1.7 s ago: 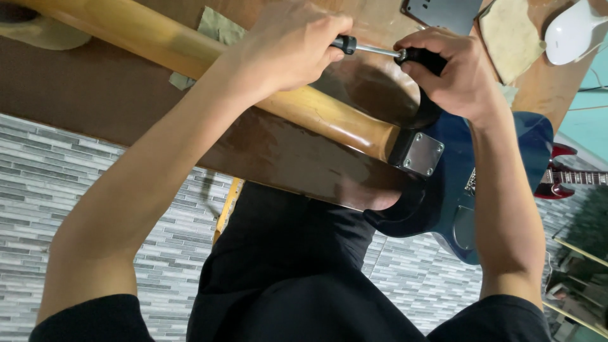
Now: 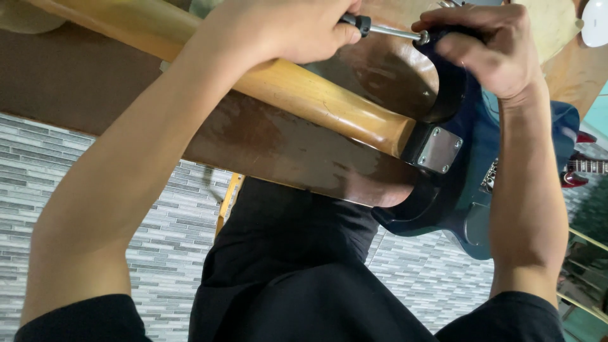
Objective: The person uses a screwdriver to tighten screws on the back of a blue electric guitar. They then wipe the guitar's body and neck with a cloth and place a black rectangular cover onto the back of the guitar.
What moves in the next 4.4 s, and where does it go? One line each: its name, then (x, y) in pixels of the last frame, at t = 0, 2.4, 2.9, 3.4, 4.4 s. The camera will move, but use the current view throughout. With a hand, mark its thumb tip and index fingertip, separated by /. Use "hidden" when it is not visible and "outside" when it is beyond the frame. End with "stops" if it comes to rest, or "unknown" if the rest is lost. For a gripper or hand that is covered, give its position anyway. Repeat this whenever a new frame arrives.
black-handled screwdriver: (361, 25) (359, 28) (360, 31) (364, 28) (374, 28)
left hand: (353, 31)/(344, 26) (345, 34)/(336, 13) (351, 37)/(331, 22) (353, 31)/(346, 10) (353, 15)/(358, 10)

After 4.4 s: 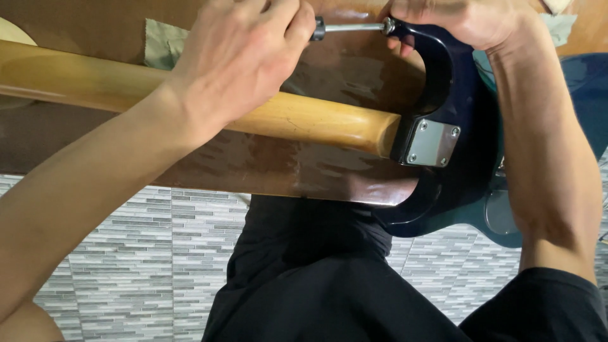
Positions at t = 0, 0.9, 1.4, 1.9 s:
right hand: (393, 10)/(378, 22) (395, 14)/(387, 31) stops

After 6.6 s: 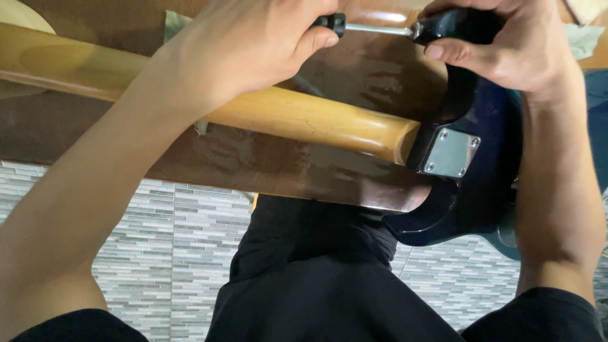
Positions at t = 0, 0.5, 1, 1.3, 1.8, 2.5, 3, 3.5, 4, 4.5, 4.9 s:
black-handled screwdriver: (336, 25) (335, 37) (334, 35) (334, 47) (345, 41) (344, 34) (341, 37) outside outside outside outside
grey-green wiping cloth: (581, 40) (581, 40) (581, 40) (581, 40) (581, 40) (581, 40) (581, 40) (581, 40) (581, 40) (581, 40) (433, 53)
left hand: (326, 39)/(316, 26) (331, 51)/(320, 23) (339, 50)/(310, 33) (327, 58)/(318, 40) (335, 50)/(332, 29) (342, 55)/(332, 33) (339, 53)/(338, 26) outside (468, 44)/outside (348, 100)/(360, 79) (276, 140)/(250, 119)
right hand: (422, 51)/(430, 20) (433, 45)/(429, 17) (443, 40)/(422, 16) (447, 35)/(416, 20) (452, 39)/(414, 25) (450, 37)/(421, 15) (448, 35)/(420, 13) outside outside (580, 22)/outside (457, 51)/(451, 37)

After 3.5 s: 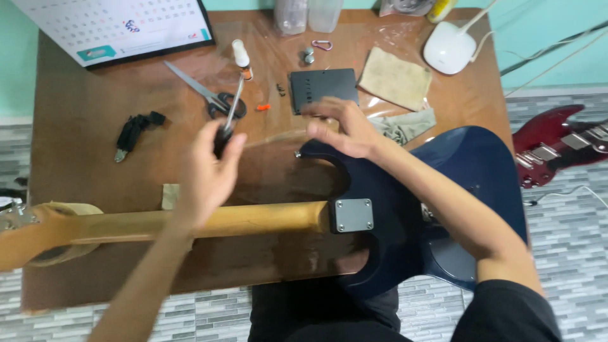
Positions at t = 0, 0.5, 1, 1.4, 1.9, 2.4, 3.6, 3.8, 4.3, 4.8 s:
black-handled screwdriver: (227, 125) (440, 60) (443, 79) (445, 92) stops
blue electric guitar: (353, 215) (353, 215) (353, 215) (355, 208) (355, 213) (354, 206) (352, 195) (353, 199) (351, 193) (350, 201)
grey-green wiping cloth: (404, 125) (404, 125) (404, 125) (298, 162) (306, 158) (314, 156) (392, 179) (371, 233) (399, 187) (366, 192)
left hand: (243, 140)/(235, 124) (323, 150)/(323, 126) (250, 200)/(250, 188) (230, 237)/(216, 229) (229, 229)/(223, 216) (232, 222)/(227, 214) (230, 214)/(228, 210) (229, 213)/(225, 208) (228, 215)/(221, 207) (227, 218)/(221, 210)
right hand: (309, 128)/(298, 112) (431, 66)/(440, 58) (415, 111)/(430, 93) (316, 155)/(311, 150) (302, 145)/(309, 147) (317, 142)/(307, 126) (394, 190)/(390, 183) (387, 230)/(385, 224) (406, 201)/(403, 200) (378, 199)/(372, 197)

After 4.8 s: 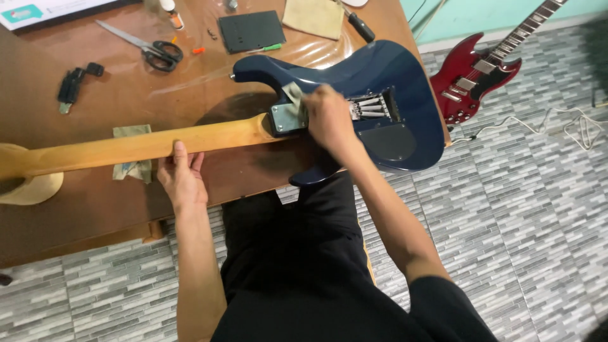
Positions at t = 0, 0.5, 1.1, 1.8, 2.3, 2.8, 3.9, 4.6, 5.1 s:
grey-green wiping cloth: (295, 97) (315, 111) (306, 90) (307, 117) (323, 81) (299, 73) (316, 112) (295, 128) (278, 125)
right hand: (309, 106)/(305, 107) (327, 132)/(319, 124) (316, 118)/(308, 107) (315, 120)/(318, 117) (319, 91)/(323, 91) (316, 87)/(311, 90) (319, 129)/(318, 128) (307, 121)/(308, 131) (296, 131)/(295, 134)

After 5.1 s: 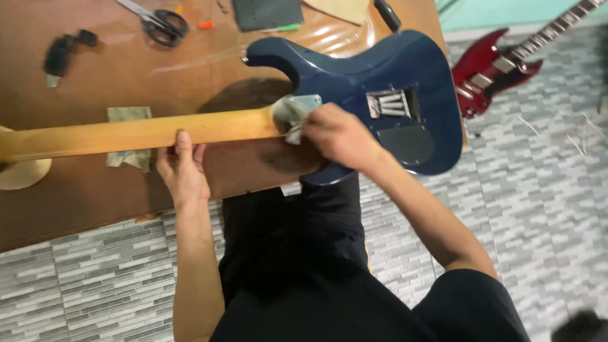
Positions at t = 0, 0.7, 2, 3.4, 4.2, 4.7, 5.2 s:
grey-green wiping cloth: (292, 118) (351, 83) (366, 56) (401, 136) (413, 125) (435, 143) (425, 130)
right hand: (312, 126)/(309, 129) (361, 98)/(355, 98) (373, 75)/(370, 79) (411, 158)/(405, 149) (426, 140)/(421, 131) (436, 147)/(437, 140) (405, 152)/(433, 126)

